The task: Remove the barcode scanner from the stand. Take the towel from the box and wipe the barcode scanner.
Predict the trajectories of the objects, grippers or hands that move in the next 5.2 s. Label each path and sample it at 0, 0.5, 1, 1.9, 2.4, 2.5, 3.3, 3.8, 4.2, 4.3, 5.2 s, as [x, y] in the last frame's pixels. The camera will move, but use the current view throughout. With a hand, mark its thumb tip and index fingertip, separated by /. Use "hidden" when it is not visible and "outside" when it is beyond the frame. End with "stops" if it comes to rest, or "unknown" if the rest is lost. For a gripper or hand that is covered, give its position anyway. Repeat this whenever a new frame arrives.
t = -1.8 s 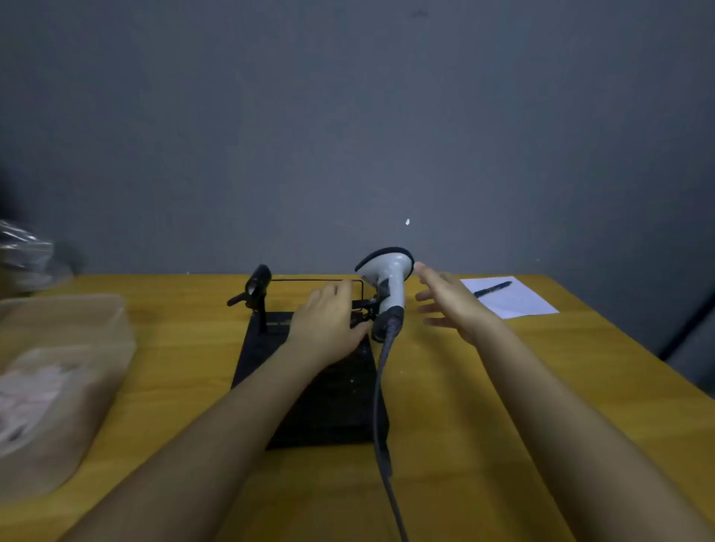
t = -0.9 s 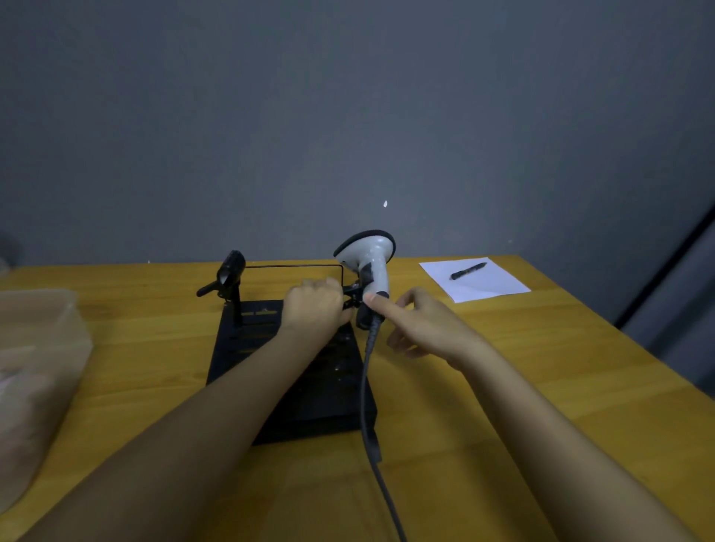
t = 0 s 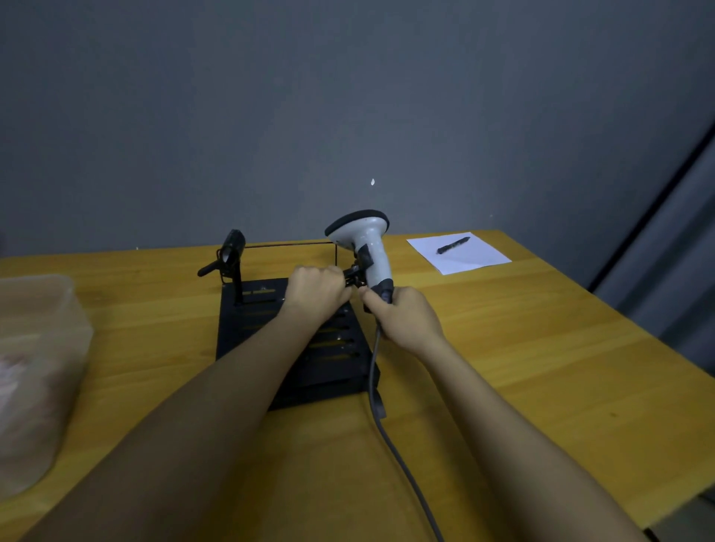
grey and black barcode scanner: [371, 248] [381, 235] [417, 211] [222, 413] [222, 432] [222, 427] [49, 266] [49, 276] [34, 244] [30, 227] [263, 389]
pink towel: [11, 391] [11, 391] [11, 391] [11, 391] [11, 391] [11, 391] [11, 391] [21, 398] outside outside outside
left hand: [351, 278]/[331, 281] [350, 278]/[326, 280] [363, 277]/[328, 226] outside/[142, 442] outside/[152, 449] outside/[151, 442] outside outside outside outside [51, 493]/[43, 530]
right hand: [360, 287]/[383, 318] [372, 277]/[390, 310] [418, 269]/[427, 310] outside outside outside [46, 341]/[115, 365] [47, 335]/[101, 355] [27, 306]/[103, 344] [22, 293]/[112, 325] [327, 505]/[410, 511]

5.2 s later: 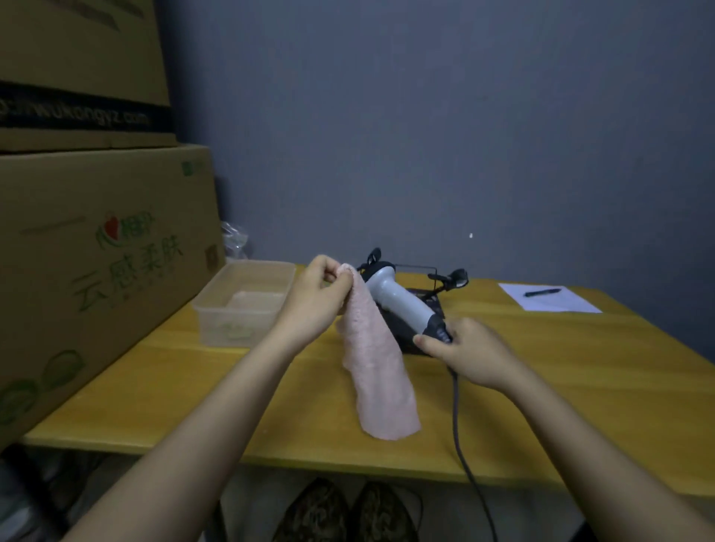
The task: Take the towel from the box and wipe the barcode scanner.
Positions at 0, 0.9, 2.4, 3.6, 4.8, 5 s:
grey and black barcode scanner: [392, 296] [358, 341] [389, 331] [315, 343] [364, 327] [370, 321]
pink towel: [375, 358] [399, 355] [374, 383] [389, 345] [407, 372] [384, 367]
left hand: [353, 267]/[345, 281] [376, 362]/[382, 346] [386, 344]/[385, 353] [318, 339]/[325, 346] [371, 321]/[369, 334] [379, 316]/[376, 332]
right hand: [415, 336]/[452, 349] [396, 374]/[431, 379] [406, 373]/[440, 390] [394, 329]/[388, 343] [421, 340]/[399, 353] [381, 354]/[373, 352]

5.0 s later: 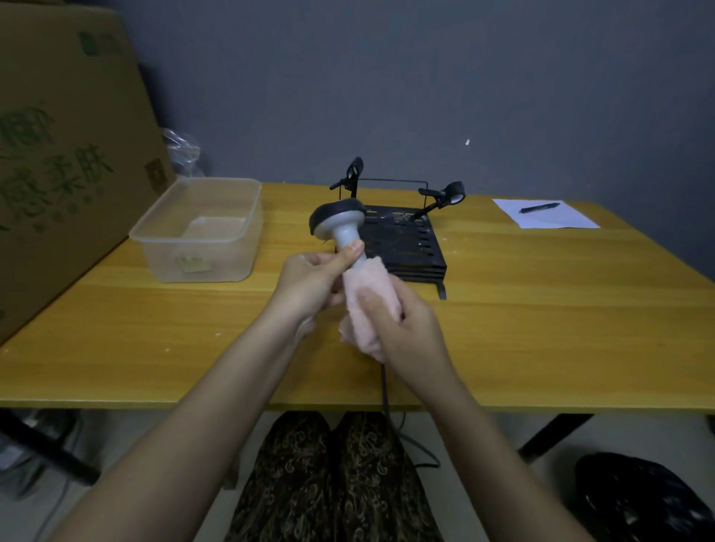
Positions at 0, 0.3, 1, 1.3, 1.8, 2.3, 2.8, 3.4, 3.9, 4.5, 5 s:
pink towel: [369, 304] [388, 304] [448, 279] [391, 299] [376, 296] [411, 301] [410, 306] [380, 318] [385, 308] [438, 296] [379, 299]
left hand: [361, 241]/[358, 260] [346, 248]/[355, 256] [362, 250]/[357, 257] [365, 256]/[363, 264] [365, 248]/[363, 262] [365, 251]/[362, 262] [361, 252]/[358, 264] [366, 248]/[369, 255] [356, 246]/[368, 254] [347, 243]/[356, 248] [353, 243]/[370, 262]
right hand: [365, 288]/[355, 285] [387, 279]/[375, 280] [467, 261]/[440, 260] [388, 273]/[381, 276] [355, 307]/[382, 254] [423, 269]/[399, 270] [424, 272]/[410, 266] [392, 286]/[381, 276] [381, 280]/[375, 283] [451, 271]/[435, 274] [369, 302]/[380, 261]

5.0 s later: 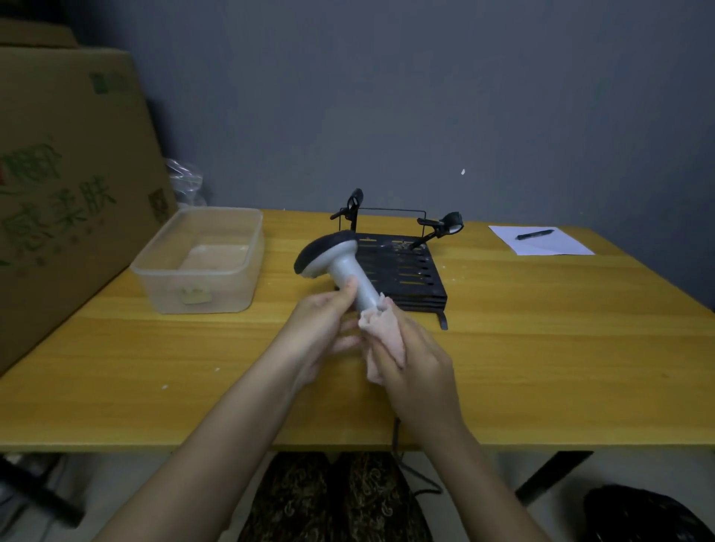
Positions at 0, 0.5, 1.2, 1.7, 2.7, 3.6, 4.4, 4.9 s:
grey and black barcode scanner: [347, 273] [352, 294] [361, 292] [345, 289] [342, 284] [333, 282] [350, 282] [363, 278]
pink towel: [382, 335] [421, 299] [400, 321] [389, 358] [364, 352] [379, 356] [390, 341] [367, 374]
left hand: [356, 278]/[373, 296] [359, 307]/[370, 311] [360, 311]/[379, 304] [347, 305]/[362, 300] [344, 298]/[357, 294] [341, 299]/[341, 292] [359, 295]/[359, 295] [371, 290]/[390, 303]
right hand: [373, 338]/[383, 296] [415, 288]/[430, 261] [393, 316]/[390, 294] [390, 351]/[367, 338] [366, 348]/[356, 327] [373, 336]/[369, 331] [382, 326]/[380, 310] [385, 328]/[377, 334]

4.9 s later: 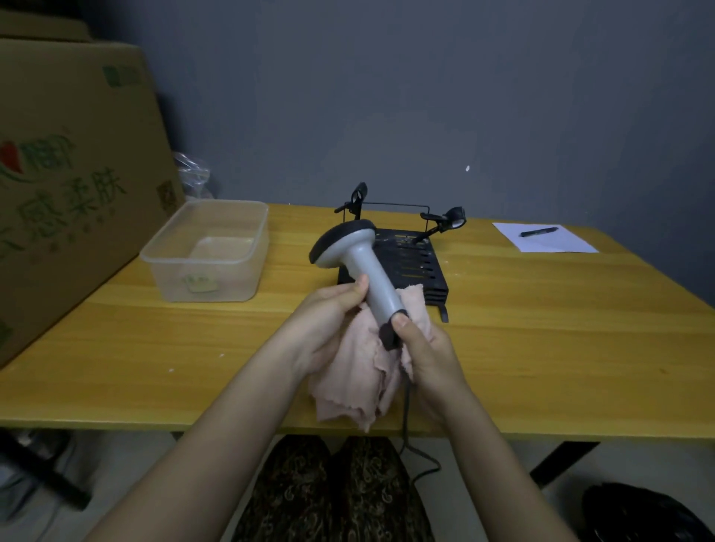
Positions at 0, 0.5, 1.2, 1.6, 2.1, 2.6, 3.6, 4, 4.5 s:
grey and black barcode scanner: [364, 266] [365, 270] [352, 268] [364, 265] [359, 274] [344, 274] [353, 281] [362, 284] [361, 284]
pink towel: [366, 360] [443, 300] [386, 338] [399, 319] [395, 329] [382, 326] [403, 266] [397, 276] [425, 311]
left hand: [372, 278]/[390, 291] [381, 280]/[365, 288] [367, 274]/[354, 284] [368, 277]/[378, 282] [360, 280]/[380, 284] [371, 288]/[371, 290] [378, 298]/[373, 283] [385, 301]/[379, 284] [386, 301]/[379, 281]
right hand: [385, 316]/[377, 321] [443, 264]/[459, 245] [389, 332]/[375, 316] [370, 322]/[386, 300] [366, 323]/[371, 315] [362, 335]/[367, 311] [403, 255]/[386, 234] [389, 265]/[374, 243] [398, 232]/[405, 230]

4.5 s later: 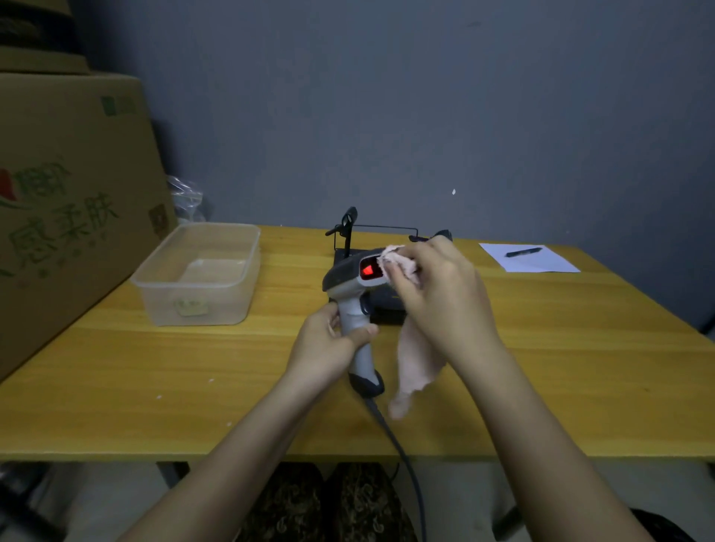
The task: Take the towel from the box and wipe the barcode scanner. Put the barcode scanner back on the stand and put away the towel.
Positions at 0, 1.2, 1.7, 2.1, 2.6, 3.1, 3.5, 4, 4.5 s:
grey and black barcode scanner: [352, 308] [350, 303] [346, 299] [352, 294] [358, 298] [398, 276] [443, 217] [481, 189] [469, 207]
pink towel: [413, 335] [415, 334] [388, 248] [438, 327] [443, 330] [437, 402] [499, 354] [503, 302] [470, 290]
left hand: [376, 325]/[369, 305] [377, 314]/[361, 302] [372, 313]/[359, 299] [377, 308]/[366, 289] [385, 311]/[371, 292] [427, 285]/[404, 290] [458, 241]/[450, 235] [448, 206]/[450, 204] [433, 260]/[411, 243]
right hand: [387, 259]/[393, 257] [374, 266]/[369, 259] [403, 264]/[396, 258] [423, 271]/[423, 264] [443, 277]/[422, 264] [391, 340]/[416, 316] [450, 279]/[466, 288] [481, 227]/[493, 244] [473, 230]/[470, 248]

